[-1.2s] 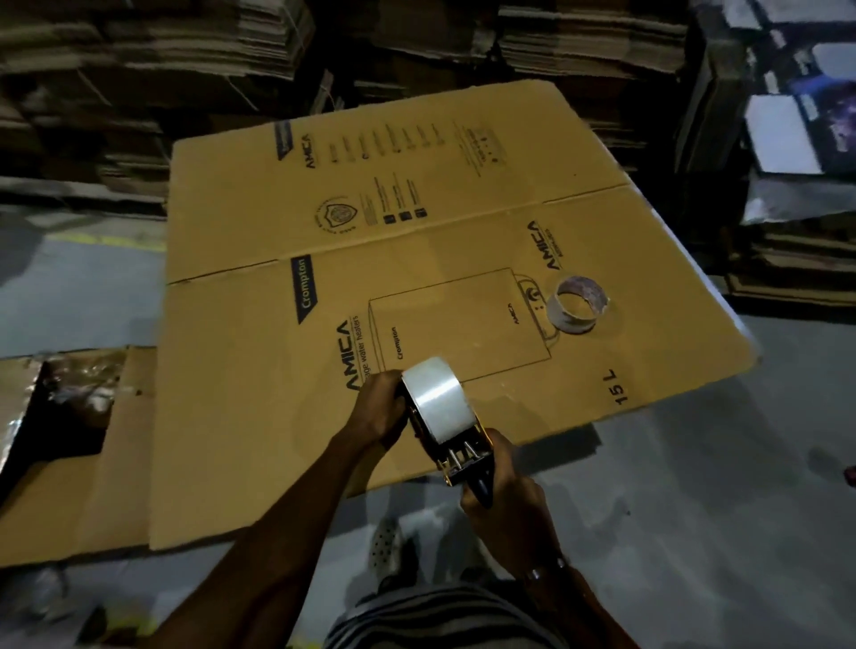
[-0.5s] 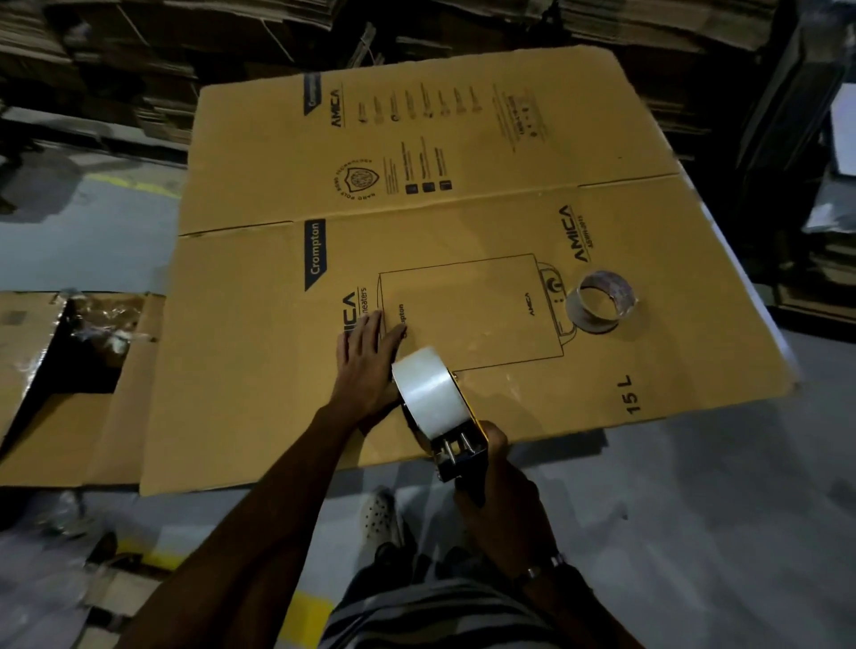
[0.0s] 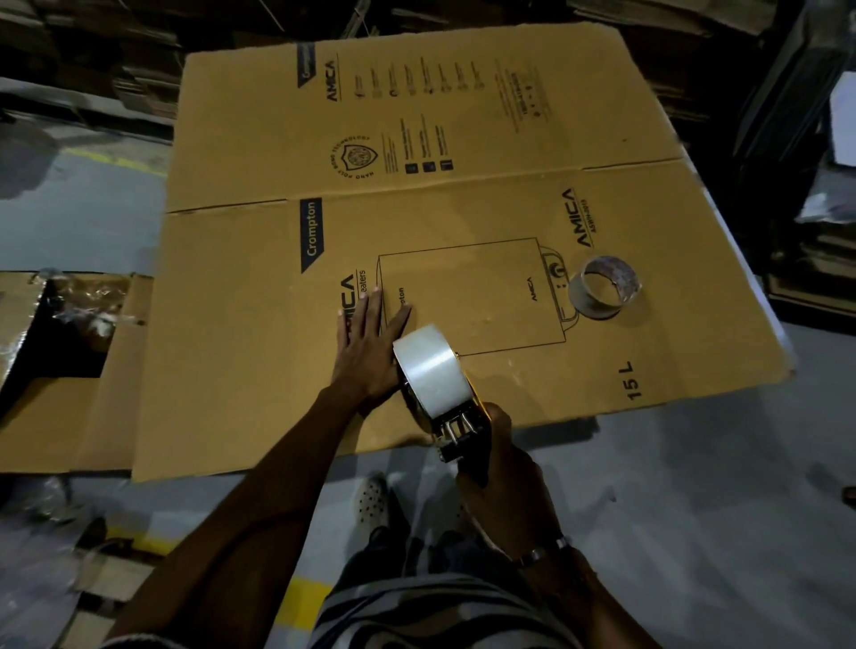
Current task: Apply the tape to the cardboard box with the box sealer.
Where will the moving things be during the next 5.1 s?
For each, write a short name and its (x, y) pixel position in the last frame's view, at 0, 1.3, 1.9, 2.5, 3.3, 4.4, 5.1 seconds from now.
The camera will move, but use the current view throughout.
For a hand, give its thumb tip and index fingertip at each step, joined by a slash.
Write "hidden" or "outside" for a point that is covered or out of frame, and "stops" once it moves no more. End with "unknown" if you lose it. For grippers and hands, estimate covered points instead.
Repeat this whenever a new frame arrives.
yellow and black tape dispenser: (444, 399) (458, 432) (471, 446) (500, 477) (532, 526) (492, 474) (468, 350)
left hand: (426, 362)/(403, 301) (437, 397)/(419, 330) (441, 397)/(420, 328) (454, 409)/(443, 351) (456, 414)/(443, 350) (425, 419)/(433, 419) (393, 270)/(417, 297)
right hand: (451, 464)/(483, 395) (466, 501)/(501, 436) (490, 526)/(511, 465) (515, 551)/(530, 509) (528, 593)/(542, 564) (499, 532)/(494, 557) (486, 383)/(504, 414)

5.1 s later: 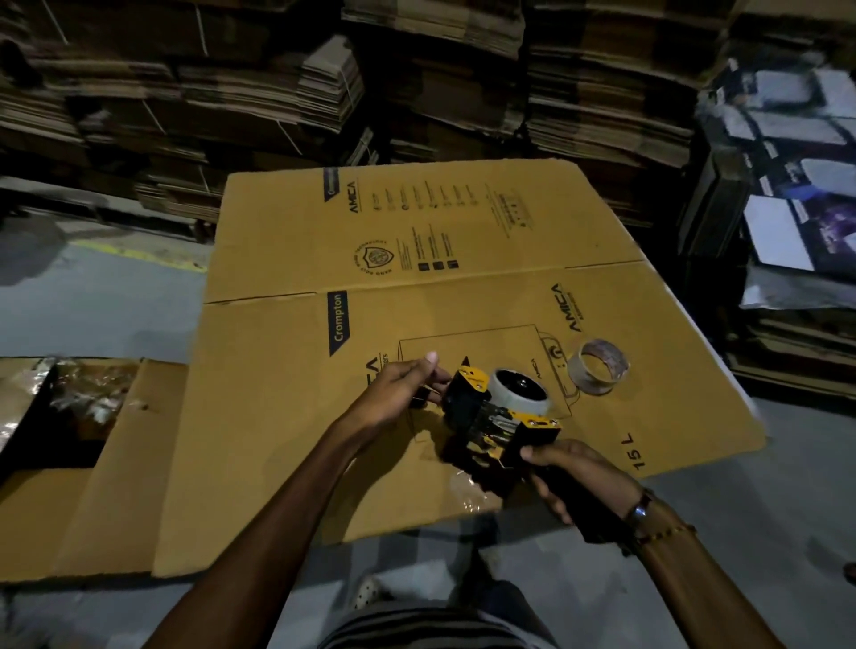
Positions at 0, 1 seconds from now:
yellow and black tape dispenser: (500, 424) (485, 301)
left hand: (432, 355)/(449, 377) (441, 289)/(441, 294)
right hand: (519, 453)/(538, 482) (498, 322)/(491, 309)

